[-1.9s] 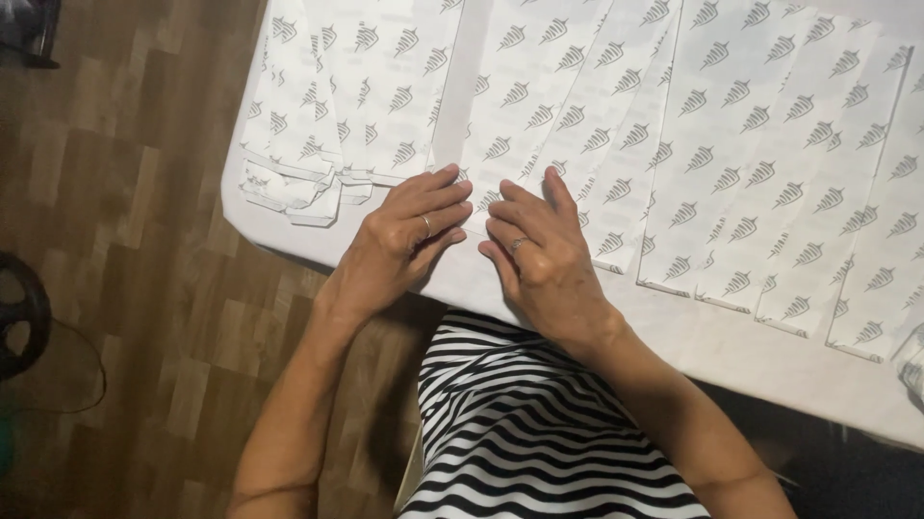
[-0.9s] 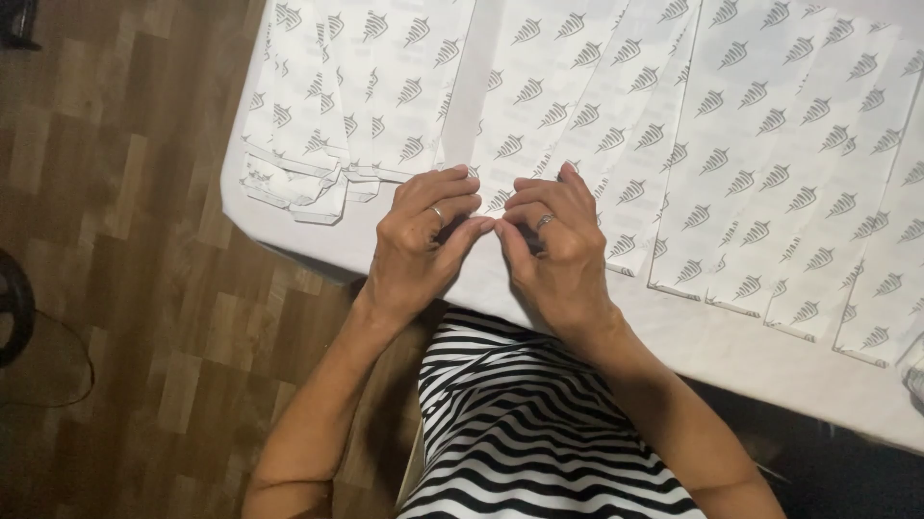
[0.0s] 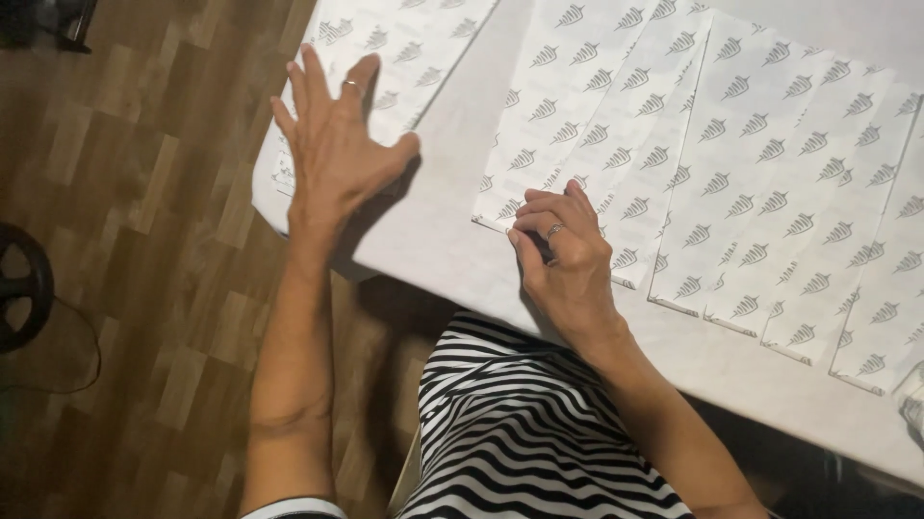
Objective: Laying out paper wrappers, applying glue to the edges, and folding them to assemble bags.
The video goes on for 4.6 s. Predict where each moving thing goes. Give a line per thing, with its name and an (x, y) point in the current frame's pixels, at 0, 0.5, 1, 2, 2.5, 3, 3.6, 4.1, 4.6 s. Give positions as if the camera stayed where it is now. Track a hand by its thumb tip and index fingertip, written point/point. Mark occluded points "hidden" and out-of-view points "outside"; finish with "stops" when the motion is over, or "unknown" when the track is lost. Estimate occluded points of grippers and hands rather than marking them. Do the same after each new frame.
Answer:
white patterned paper wrapper: hidden (400, 115) (462, 90) (465, 100) (477, 103) (477, 104) (478, 103) (480, 104) (491, 87)
loose stack of patterned paper wrappers: (368, 75) (364, 61) (349, 90) stops
left hand: (410, 141)/(372, 61) (369, 114)/(366, 99) (511, 182)/(478, 133) (466, 188)/(478, 154) (446, 211)/(449, 199) (448, 197)/(445, 193) (444, 200)/(434, 202) (445, 191)/(444, 179) (430, 187)/(453, 174)
right hand: (520, 229)/(519, 233) (521, 227)/(521, 233) (517, 227)/(516, 227) (520, 225)/(503, 208) (450, 216)/(461, 208) (456, 206)/(467, 208) (456, 205)/(465, 211) (455, 203)/(470, 205) (468, 206)/(470, 199)

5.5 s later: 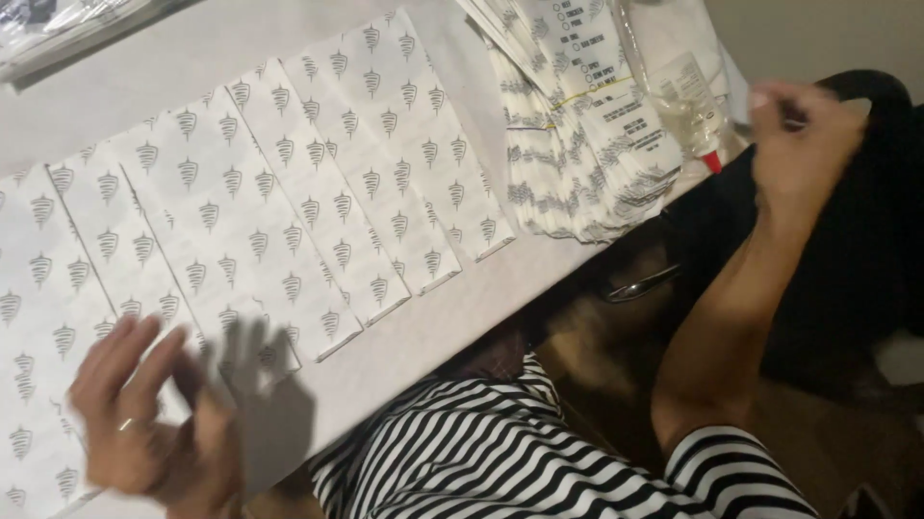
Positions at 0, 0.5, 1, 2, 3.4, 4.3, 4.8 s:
white glue bottle with red nozzle: (690, 110) (735, 125) (762, 186) (562, 236) (563, 241) (592, 229) (598, 229)
left hand: (193, 339)/(176, 338) (456, 237)/(453, 220) (483, 254)/(475, 240) (495, 272)/(478, 235) (499, 273)/(479, 240) (463, 252)/(480, 234) (460, 255)/(479, 235)
right hand: (746, 102)/(751, 87) (737, 139)/(765, 125) (768, 218)/(776, 240) (529, 255)/(582, 231) (547, 251)/(585, 243) (572, 237)/(609, 224) (584, 236)/(610, 220)

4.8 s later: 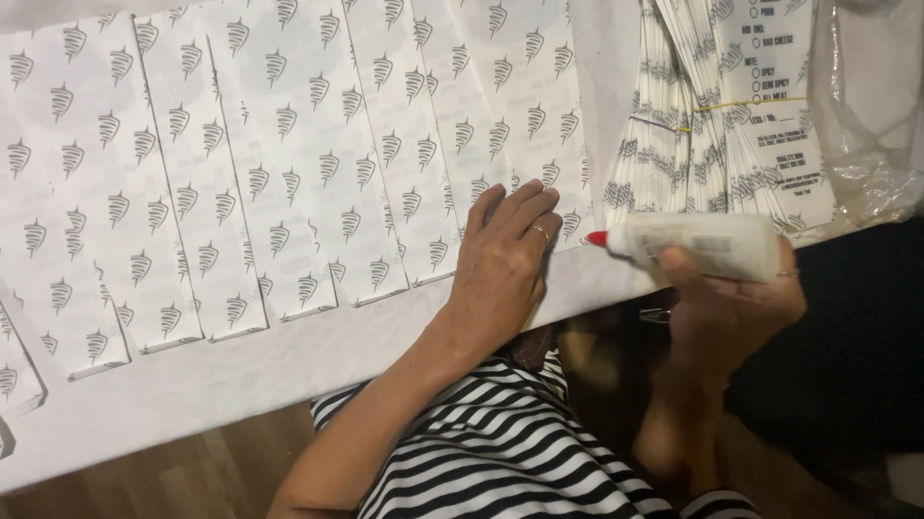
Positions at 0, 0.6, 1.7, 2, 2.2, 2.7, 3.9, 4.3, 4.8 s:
white glue bottle with red nozzle: (693, 245) (627, 248) (616, 247) (603, 250) (570, 250) (573, 247) (504, 258) (503, 256) (557, 250)
left hand: (528, 238)/(554, 222) (494, 256)/(491, 246) (497, 270)/(489, 246) (484, 250)/(491, 242) (484, 252)/(491, 242) (462, 268)/(490, 238) (437, 298)/(421, 260) (437, 296)/(421, 260) (426, 270)/(416, 261)
right hand: (671, 247)/(708, 237) (603, 254)/(651, 258) (596, 250)/(630, 240) (575, 258)/(625, 237) (533, 267)/(586, 239) (554, 256)/(592, 236) (482, 277)/(524, 247) (474, 276)/(515, 244) (525, 261)/(569, 237)

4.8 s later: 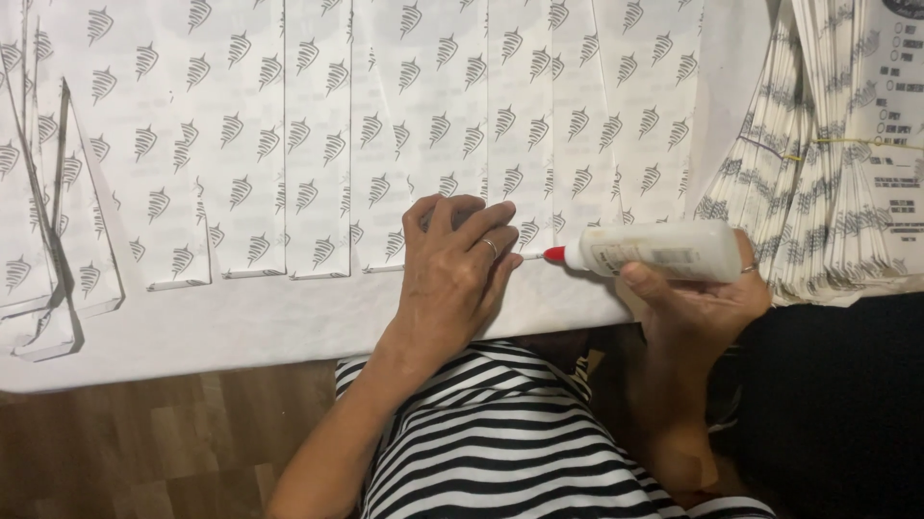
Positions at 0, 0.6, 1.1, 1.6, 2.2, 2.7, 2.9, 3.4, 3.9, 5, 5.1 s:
white glue bottle with red nozzle: (654, 252) (639, 246) (676, 249) (584, 246) (576, 246) (530, 244) (563, 242) (543, 239) (438, 245) (518, 238) (526, 236)
left hand: (516, 250)/(510, 238) (499, 243)/(512, 236) (505, 239)/(514, 233) (453, 269)/(447, 245) (459, 279)/(449, 244) (441, 252)/(449, 241) (440, 246)/(450, 240) (378, 249)/(372, 239) (379, 285)/(369, 246) (363, 252)/(378, 246) (354, 246)/(357, 236)
right hand: (620, 257)/(666, 242) (599, 264)/(651, 235) (653, 256)/(690, 244) (553, 267)/(607, 239) (551, 268)/(595, 239) (506, 269)/(549, 238) (538, 261)/(582, 231) (522, 254)/(561, 236) (417, 269)/(455, 239) (496, 259)/(540, 232) (502, 252)/(545, 224)

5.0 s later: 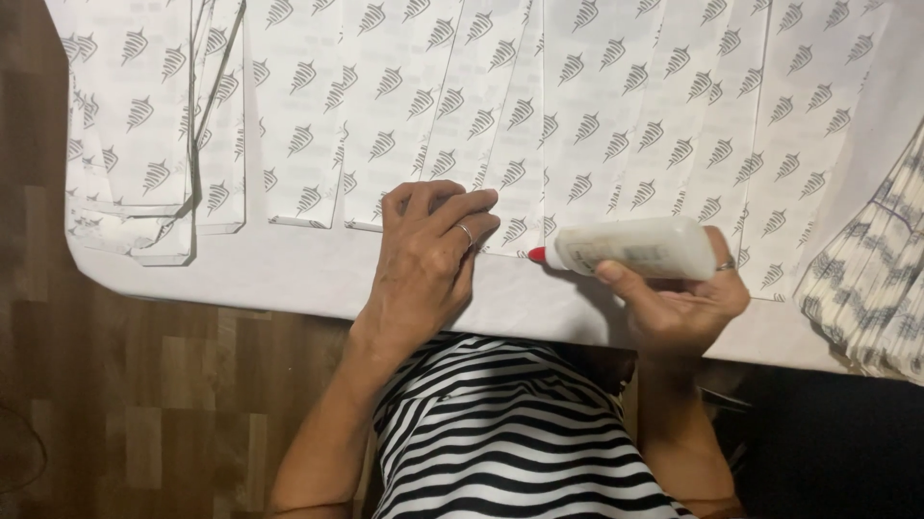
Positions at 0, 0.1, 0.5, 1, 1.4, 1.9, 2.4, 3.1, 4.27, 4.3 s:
white glue bottle with red nozzle: (631, 249) (644, 250) (552, 223) (500, 217) (553, 224) (516, 223) (491, 217) (477, 191) (412, 187) (412, 185)
left hand: (481, 229)/(496, 226) (479, 221)/(487, 213) (419, 235)/(416, 213) (420, 248)/(410, 211) (426, 232)/(411, 211) (407, 226)/(410, 215) (392, 222)/(411, 213) (358, 209)/(353, 201) (336, 206)/(349, 198) (334, 206)/(349, 196)
right hand: (604, 266)/(655, 248) (616, 259)/(665, 242) (522, 242)/(565, 227) (474, 236)/(513, 215) (520, 240)/(569, 223) (492, 240)/(527, 230) (470, 235)/(505, 223) (452, 212)/(491, 185) (389, 214)/(427, 197) (389, 213)/(428, 201)

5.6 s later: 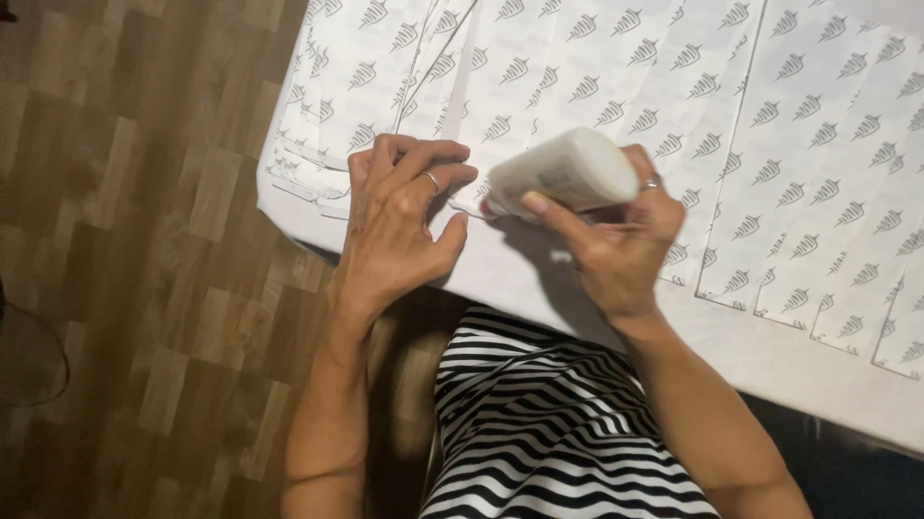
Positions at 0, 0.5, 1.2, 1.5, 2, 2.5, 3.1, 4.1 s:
white glue bottle with red nozzle: (560, 174) (550, 176) (522, 162) (662, 199) outside outside outside outside
white patterned paper wrapper: (910, 310) (910, 310) (910, 310) (910, 310) (910, 310) (910, 310) outside outside
left hand: (458, 213)/(472, 179) (449, 190)/(472, 180) (433, 192)/(467, 164) (449, 207)/(487, 196) (460, 215)/(473, 180) (721, 234)/(758, 221) (881, 337)/(905, 331) (874, 325)/(852, 327)
right hand: (531, 193)/(570, 163) (517, 196)/(554, 179) (491, 189)/(527, 159) (624, 234)/(661, 192) outside outside outside (909, 337)/(909, 346)

